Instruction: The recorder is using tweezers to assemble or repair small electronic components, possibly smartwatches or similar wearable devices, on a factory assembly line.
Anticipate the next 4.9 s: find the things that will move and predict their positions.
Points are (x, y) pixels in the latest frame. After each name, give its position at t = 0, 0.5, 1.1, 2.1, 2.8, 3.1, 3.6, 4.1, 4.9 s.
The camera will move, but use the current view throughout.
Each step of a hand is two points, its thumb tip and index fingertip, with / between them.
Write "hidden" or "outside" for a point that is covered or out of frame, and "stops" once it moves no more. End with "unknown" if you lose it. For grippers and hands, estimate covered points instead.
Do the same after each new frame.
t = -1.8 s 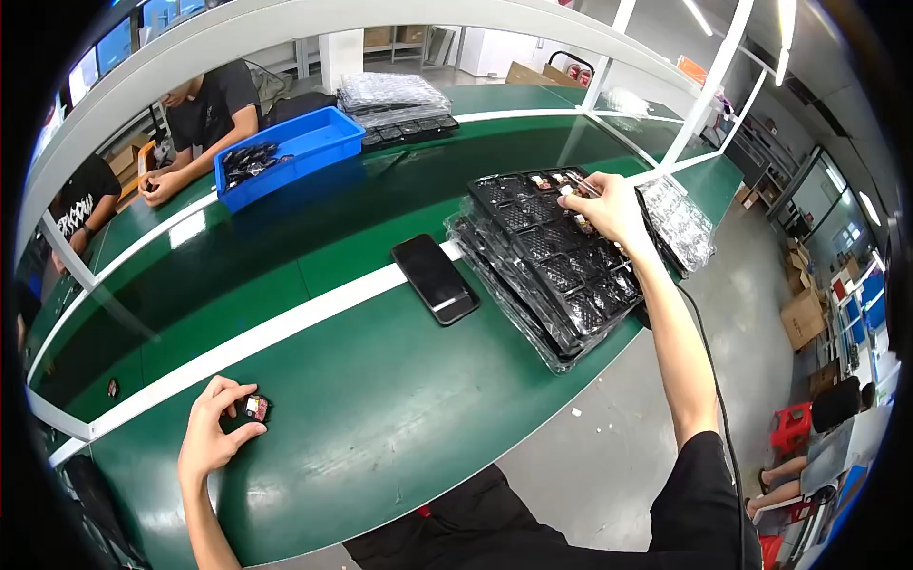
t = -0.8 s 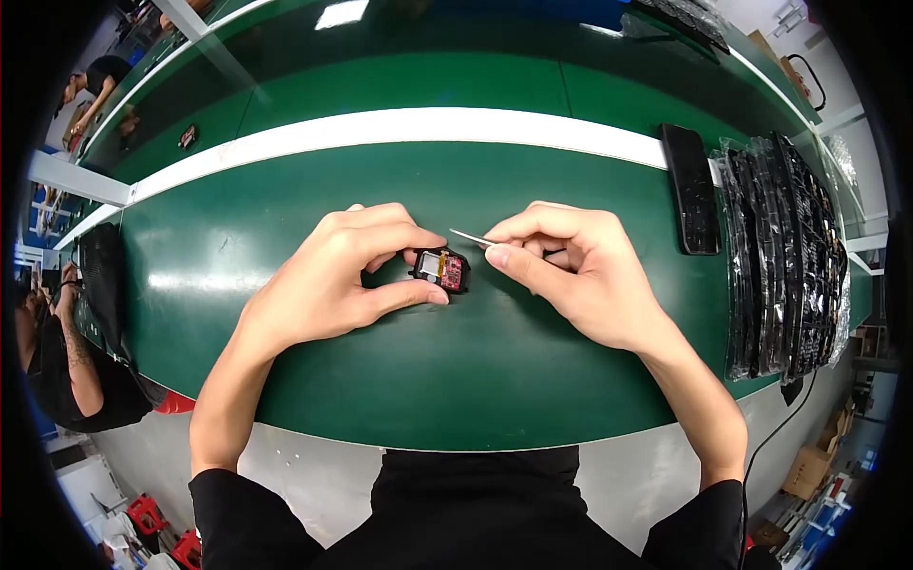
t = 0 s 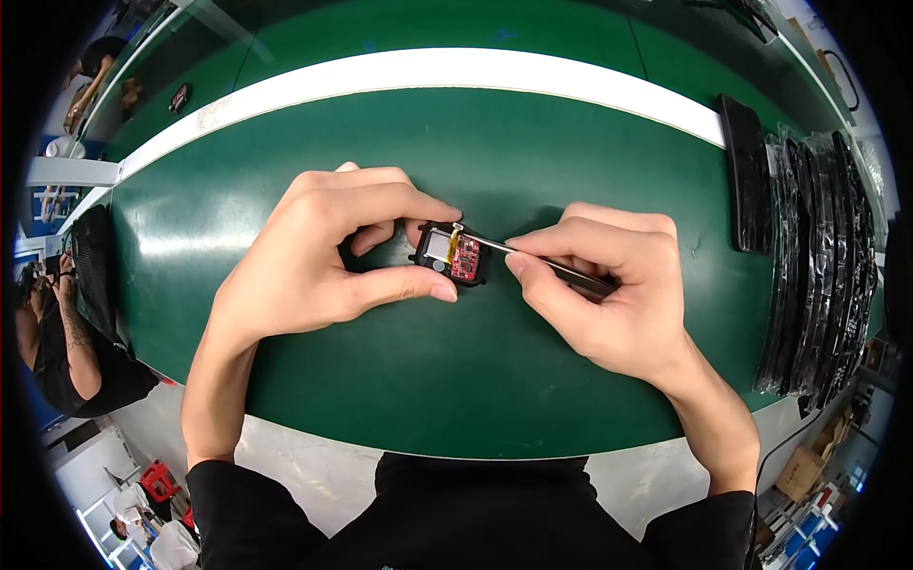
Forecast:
left hand: (432, 305)/(448, 216) (430, 303)/(444, 217) (435, 299)/(446, 214) (430, 286)/(438, 207) stops
right hand: (527, 260)/(526, 256) (515, 257)/(508, 246) (518, 260)/(525, 261) (517, 251)/(510, 247) (516, 252)/(508, 248) (516, 252)/(508, 248) (518, 253)/(510, 249) (519, 252)/(515, 250) (522, 255)/(518, 253)

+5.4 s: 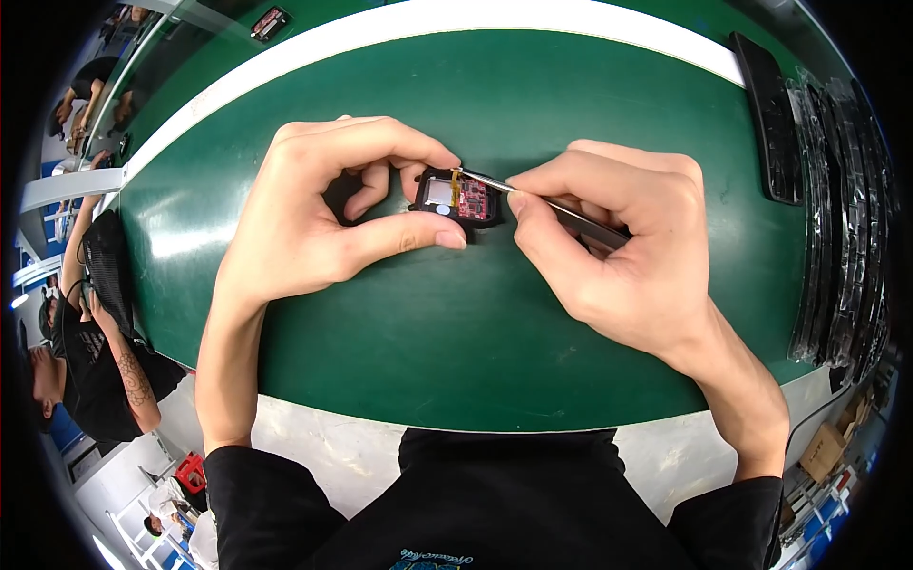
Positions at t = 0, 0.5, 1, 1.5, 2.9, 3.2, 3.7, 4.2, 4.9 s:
metal tweezers: (542, 205) (542, 206) (541, 205) (538, 210) (540, 225) stops
open black smartwatch case: (458, 198) (459, 199) (458, 198) (452, 201) (440, 226) stops
left hand: (431, 241)/(442, 162) (433, 241)/(442, 163) (432, 240)/(444, 162) (435, 245)/(447, 166) (417, 276)/(436, 190) (418, 283)/(442, 194) (425, 283)/(442, 198) stops
right hand: (531, 199)/(526, 196) (529, 202)/(524, 200) (528, 206)/(521, 200) (535, 209)/(524, 188) (533, 226)/(516, 211) (537, 226)/(517, 212) (537, 228)/(516, 215) (540, 227)/(523, 212) (545, 227)/(520, 211)

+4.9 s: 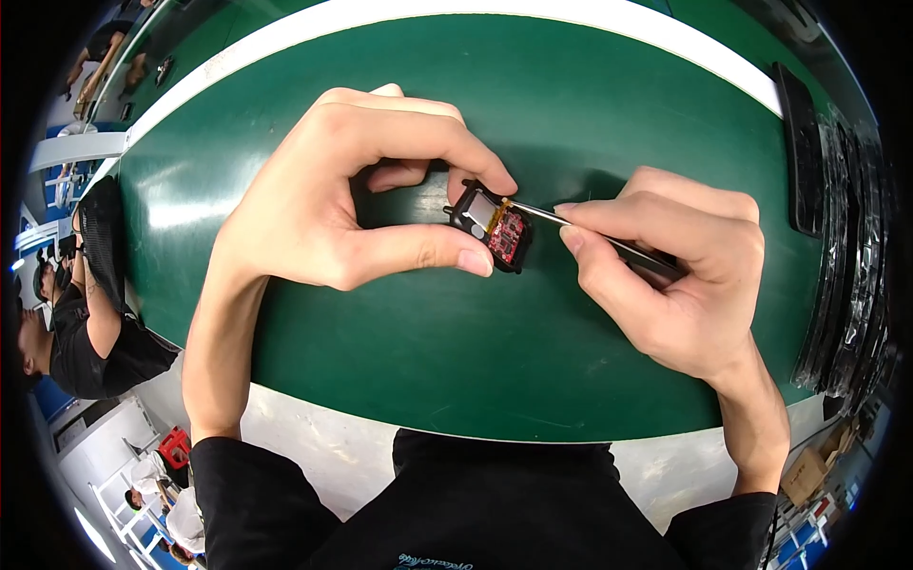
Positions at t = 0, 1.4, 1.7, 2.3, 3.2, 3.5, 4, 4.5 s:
metal tweezers: (591, 235) (592, 237) (623, 211) outside (695, 104) (683, 141) (658, 225) (634, 227)
open black smartwatch case: (491, 227) (491, 227) (479, 202) (311, 135) (234, 195) stops
open black smartwatch case: (163, 68) (163, 68) (163, 68) (163, 68) (290, 3) (601, 294) (573, 215) (566, 205)
left hand: (456, 283)/(490, 186) (464, 281)/(492, 197) (446, 246)/(481, 151) (359, 128)/(390, 104) (361, 49)/outside (549, 271)/(588, 182) (527, 264)/(550, 171) (533, 265)/(544, 170)
right hand: (588, 232)/(568, 213) (585, 233)/(567, 217) (620, 210)/(616, 190) outside (682, 120)/(671, 104) (681, 162)/(661, 137) (645, 225)/(637, 195) (617, 225)/(615, 211)

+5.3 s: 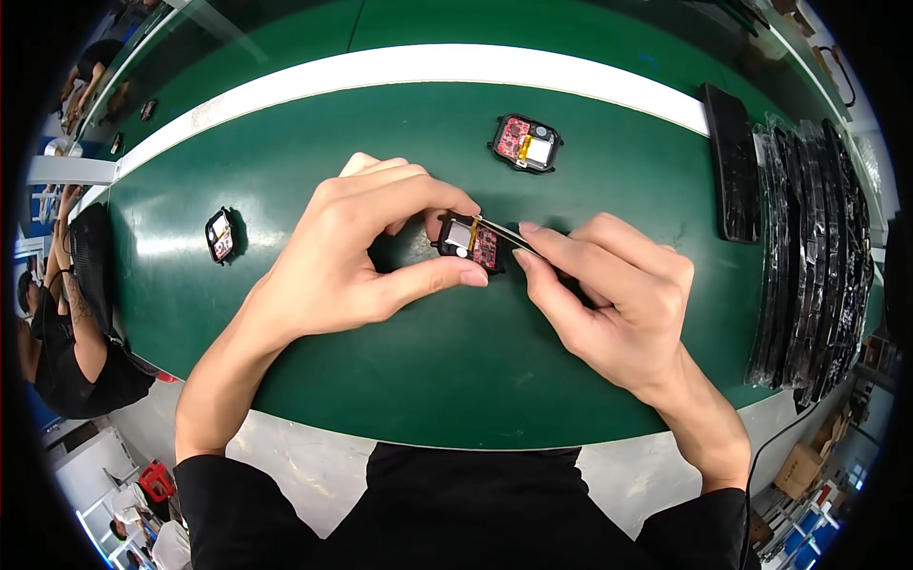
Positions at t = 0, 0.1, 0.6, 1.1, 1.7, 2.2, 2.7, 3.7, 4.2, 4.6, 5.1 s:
metal tweezers: (529, 248) (528, 246) (553, 260) (548, 267) (561, 242) (499, 254) (869, 335) (563, 196) (575, 220) (553, 240) (562, 237)
open black smartwatch case: (525, 144) (525, 144) (525, 144) (525, 144) (525, 144) (525, 144) (535, 147) (481, 226) (476, 229) stops
open black smartwatch case: (469, 242) (467, 243) (462, 253) (462, 259) (472, 257) (514, 315) (868, 360) hidden hidden hidden hidden
left hand: (466, 293)/(466, 213) (464, 294)/(464, 214) (455, 302)/(463, 224) (452, 299)/(464, 233) (461, 296)/(477, 223) (407, 282)/(457, 184) (501, 163)/(511, 71) (469, 258)/(491, 162) (464, 277)/(477, 199) (455, 279)/(471, 198) (455, 276)/(467, 198)
right hand: (536, 257)/(532, 233) (534, 255)/(527, 232) (538, 259)/(534, 244) (531, 262)/(527, 251) (542, 246)/(541, 223) (485, 313)/(512, 249) (855, 328)/(860, 337) (550, 209)/(533, 185) (562, 222)/(554, 211) (544, 240)/(538, 232) (549, 241)/(548, 222)

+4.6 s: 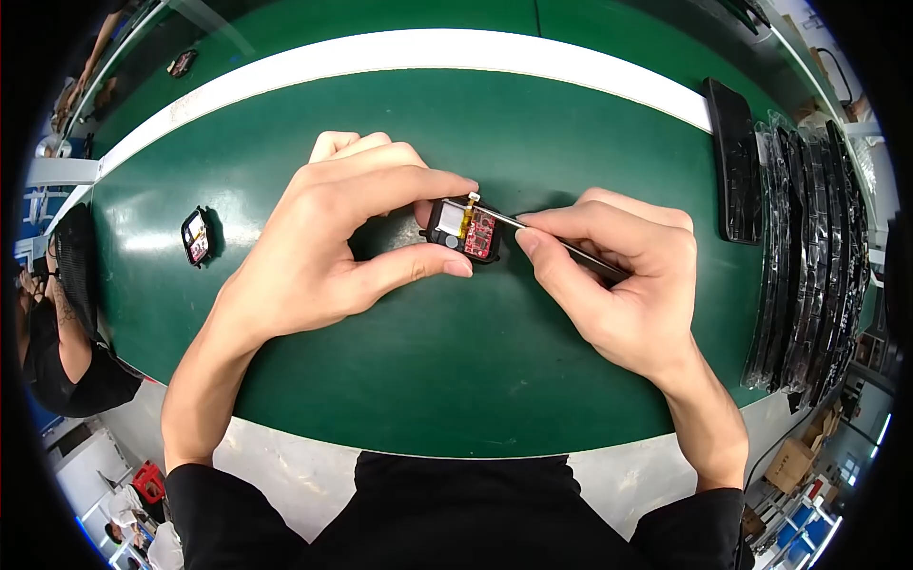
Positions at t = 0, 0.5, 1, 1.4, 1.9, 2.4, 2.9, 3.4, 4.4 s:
metal tweezers: (549, 239) (559, 236) (546, 239) (546, 248) (541, 254) (558, 204) (505, 234) (818, 351) (738, 293)
open black smartwatch case: (464, 229) (462, 228) (459, 229) (453, 245) (450, 254) (457, 239) (466, 266) (828, 373) hidden
open black smartwatch case: (181, 63) (181, 63) (181, 63) (181, 63) (181, 63) (181, 63) (181, 63) (241, 23) (437, 282)
left hand: (442, 280)/(460, 192) (442, 278)/(456, 193) (437, 278)/(450, 192) (431, 299)/(450, 209) (434, 292)/(446, 222) (438, 282)/(461, 197) (435, 286)/(491, 180) (284, 53)/(271, 1) (456, 274)/(483, 137)
right hand: (539, 239)/(532, 231) (544, 240)/(544, 220) (531, 238)/(527, 218) (535, 248)/(527, 233) (529, 252)/(524, 244) (550, 221)/(547, 204) (479, 288)/(486, 222) (777, 361)/(824, 318) (738, 319)/(728, 269)

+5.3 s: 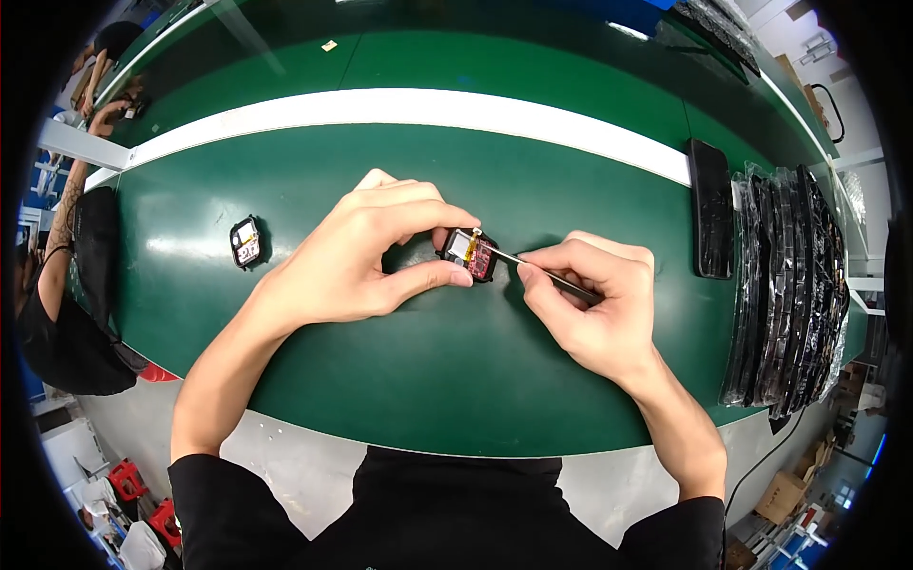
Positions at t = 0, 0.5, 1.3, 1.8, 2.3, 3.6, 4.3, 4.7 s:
metal tweezers: (539, 272) (536, 266) (537, 260) (530, 268) (529, 274) (530, 292) (837, 313) (676, 281)
open black smartwatch case: (247, 242) (247, 242) (247, 242) (247, 242) (247, 242) (247, 242) (262, 222) (455, 227)
open black smartwatch case: (469, 254) (476, 254) (468, 254) (466, 262) (470, 268) (597, 382) (846, 333) hidden
left hand: (453, 288)/(475, 230) (446, 285)/(472, 226) (439, 290)/(463, 231) (435, 289)/(463, 236) (442, 292)/(460, 248) (416, 271)/(450, 211) (271, 222)/(262, 193) (477, 256)/(471, 205)
right hand: (531, 272)/(530, 267) (526, 261)/(526, 261) (524, 262)/(518, 250) (520, 270)/(514, 258) (522, 275)/(517, 263) (517, 335)/(552, 279) (820, 295)/(827, 303) (677, 290)/(663, 256)

